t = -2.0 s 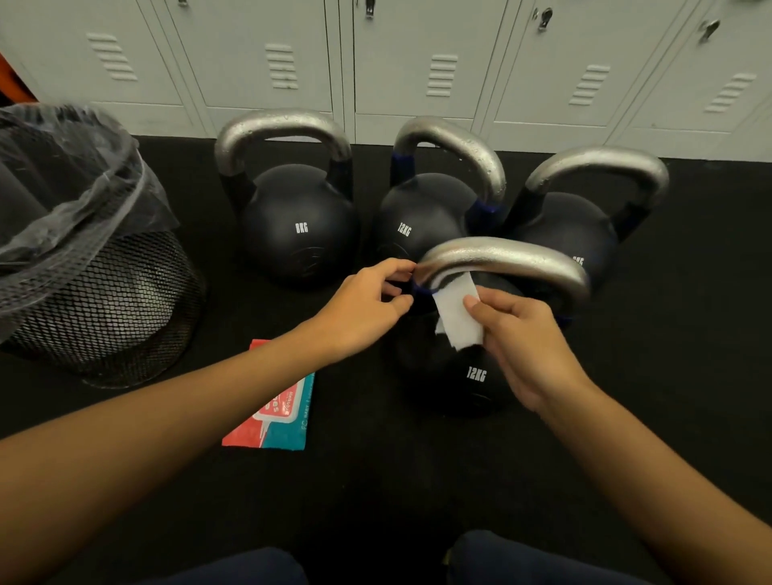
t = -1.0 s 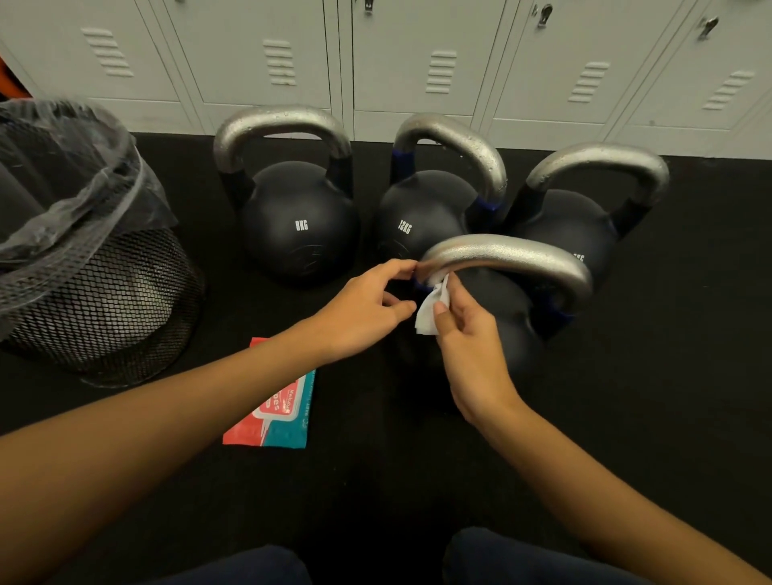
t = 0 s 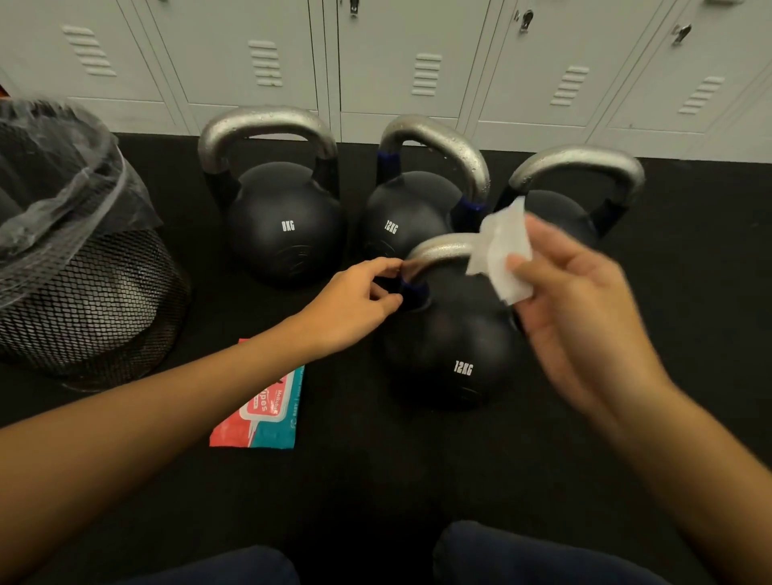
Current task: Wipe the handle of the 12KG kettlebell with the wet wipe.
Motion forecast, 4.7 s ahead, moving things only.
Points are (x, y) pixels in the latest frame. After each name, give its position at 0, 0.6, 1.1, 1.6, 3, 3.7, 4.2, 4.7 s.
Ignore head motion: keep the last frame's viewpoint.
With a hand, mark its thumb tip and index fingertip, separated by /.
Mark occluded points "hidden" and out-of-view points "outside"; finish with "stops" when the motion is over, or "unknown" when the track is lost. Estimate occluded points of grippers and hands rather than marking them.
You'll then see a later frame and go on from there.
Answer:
white wet wipe: (502, 251) (470, 208) (474, 222) (484, 201) (462, 270) (409, 273) (404, 289) (407, 289)
left hand: (400, 296)/(409, 256) (475, 215)/(463, 194) (465, 205)/(479, 183) (447, 184)/(450, 180) (411, 295)/(400, 251) (398, 320)/(385, 277) (427, 346)/(395, 297) (423, 346)/(388, 303)
right hand: (508, 260)/(498, 213) (480, 212)/(469, 183) (483, 197)/(464, 165) (523, 175)/(513, 176) (434, 225)/(445, 249) (408, 276)/(375, 267) (395, 290)/(401, 286) (407, 293)/(398, 280)

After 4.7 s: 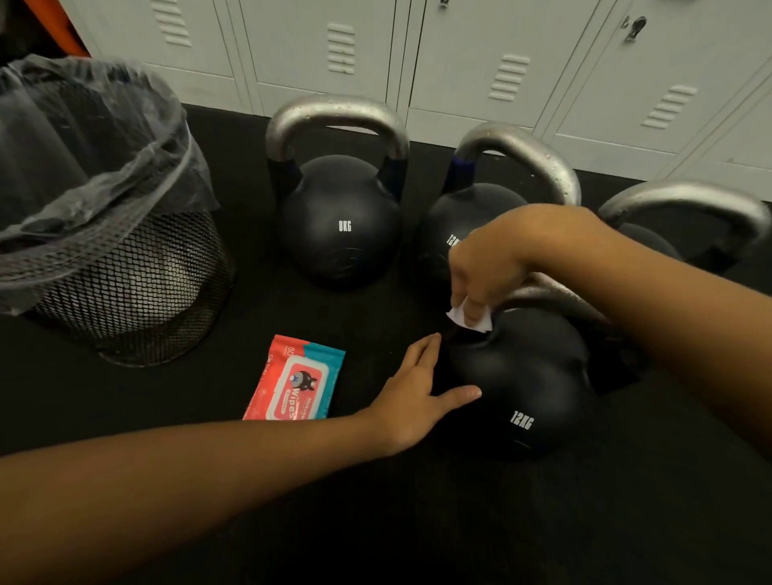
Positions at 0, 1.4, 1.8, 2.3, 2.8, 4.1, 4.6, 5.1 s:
white wet wipe: (469, 318) (508, 277) (575, 296) (615, 309) (562, 321) (543, 319) (611, 340) (613, 346)
left hand: (479, 386)/(441, 326) (490, 334)/(479, 278) (490, 326)/(482, 275) (493, 324)/(486, 278) (490, 325)/(485, 276) stops
right hand: (471, 325)/(458, 306) (521, 278)/(529, 276) (588, 320)/(578, 265) (642, 307)/(624, 275) (555, 259)/(561, 292) (506, 254)/(504, 292) (610, 285)/(595, 326) (627, 292)/(606, 329)

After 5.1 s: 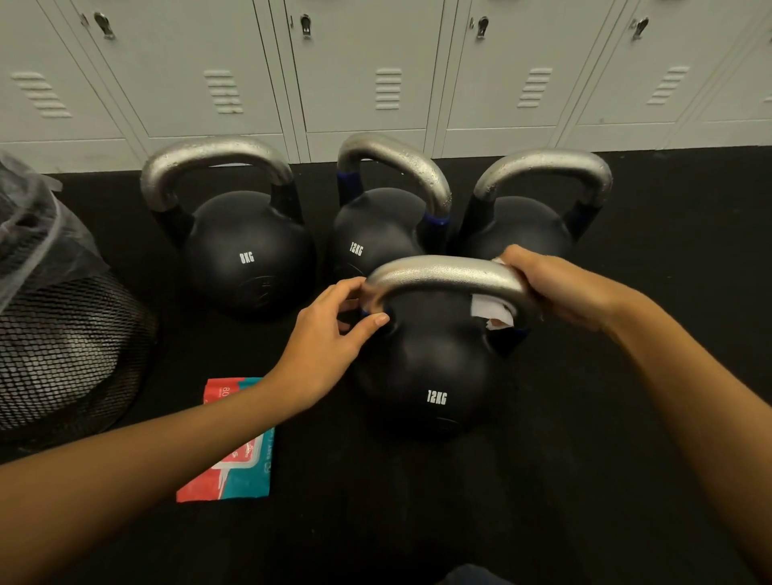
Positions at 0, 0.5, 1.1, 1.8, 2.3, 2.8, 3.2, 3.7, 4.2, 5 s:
white wet wipe: (492, 309) (492, 312) (526, 331) (513, 346) (521, 322) (514, 348) (532, 335) (525, 343) (506, 354) (514, 356)
right hand: (492, 258)/(482, 295) (517, 283)/(481, 294) (538, 311)/(511, 290) (499, 349)/(518, 309) (494, 321)/(532, 287) (493, 352)/(506, 318) (572, 276)/(481, 318) (535, 318)/(499, 307) (516, 344)/(513, 309) (492, 354)/(511, 330)

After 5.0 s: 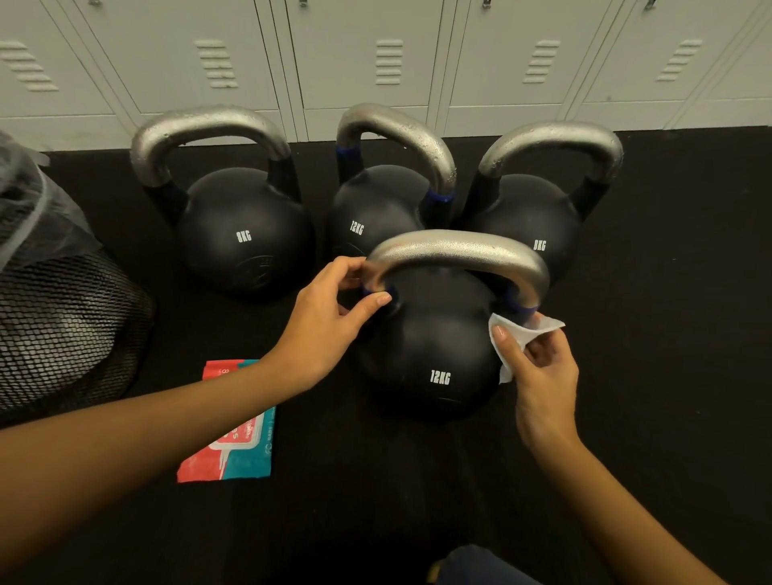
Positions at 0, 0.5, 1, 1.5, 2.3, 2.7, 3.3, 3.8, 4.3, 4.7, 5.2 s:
white wet wipe: (519, 337) (521, 337) (522, 333) (546, 282) (489, 247) (458, 243) (447, 256) (455, 250) (427, 253) (395, 252) (404, 255)
left hand: (384, 294)/(378, 262) (383, 294)/(375, 260) (382, 294)/(376, 261) (383, 296)/(376, 262) (488, 190)/(492, 170) (442, 238)/(449, 222) (428, 265)/(445, 218) (399, 271)/(446, 229) (417, 233)/(437, 217) (404, 222)/(415, 264) (409, 223)/(418, 262)
right hand: (497, 334)/(516, 310) (502, 338)/(528, 312) (503, 335)/(543, 315) (528, 302)/(537, 268) (543, 224)/(530, 201) (529, 221)/(502, 223) (524, 226)/(498, 255) stops

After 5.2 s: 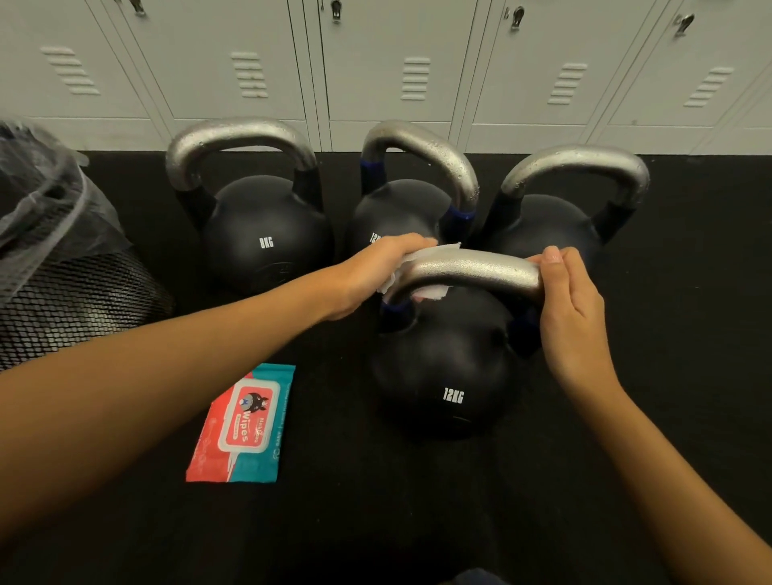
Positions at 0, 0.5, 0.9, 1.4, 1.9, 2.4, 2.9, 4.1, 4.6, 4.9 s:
white wet wipe: (425, 271) (421, 271) (428, 269) (446, 268) (393, 292) (395, 298) (397, 296) (400, 313) (398, 318) (394, 318)
left hand: (431, 240)/(438, 279) (419, 245)/(424, 280) (415, 264)/(427, 252) (434, 284)/(438, 235) (416, 304)/(403, 260) (420, 303)/(400, 266) (409, 324)/(388, 251) (380, 319)/(389, 308) (375, 327)/(387, 320) (371, 324)/(386, 320)
right hand: (548, 252)/(523, 279) (549, 254)/(523, 278) (550, 253)/(525, 280) (548, 254)/(524, 280) (551, 253)/(523, 279) (469, 325)/(468, 316) (404, 357)/(411, 290) (415, 310)/(397, 283) (408, 313)/(391, 292) (409, 310)/(394, 295)

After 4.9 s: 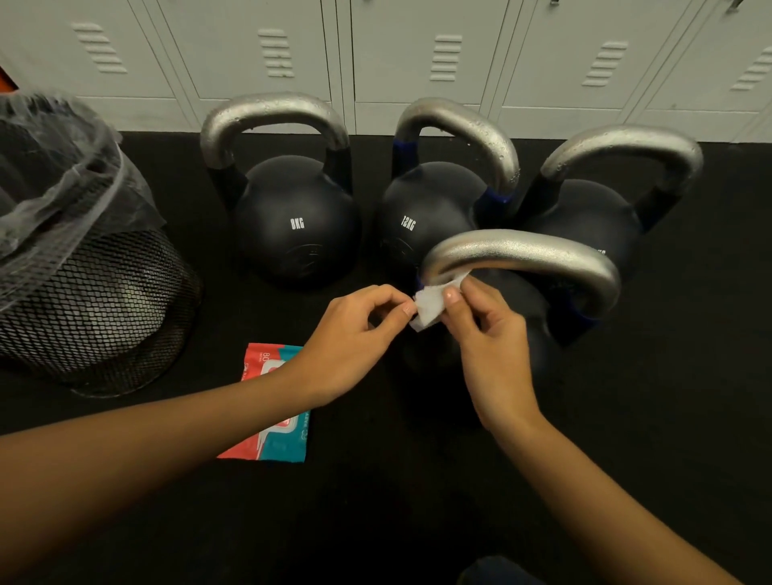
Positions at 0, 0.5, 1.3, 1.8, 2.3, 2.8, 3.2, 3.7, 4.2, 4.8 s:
white wet wipe: (433, 302) (432, 300) (451, 256) (458, 257) (417, 294) (424, 302) (460, 254) (559, 254) (581, 252) (560, 244)
left hand: (409, 306)/(424, 303) (423, 321)/(426, 307) (427, 247)/(430, 219) (445, 246)/(457, 222) (416, 292)/(422, 257) (429, 308)/(432, 274) (472, 266)/(479, 210) (572, 277)/(571, 191) (436, 309)/(434, 256) (436, 299)/(437, 265)
right hand: (449, 293)/(433, 278) (448, 286)/(439, 272) (457, 267)/(470, 274) (465, 232)/(501, 217) (534, 214)/(521, 238) (536, 219)/(524, 244) (732, 208)/(644, 225) (629, 195)/(604, 193) (602, 234)/(571, 279) (534, 274)/(532, 230)

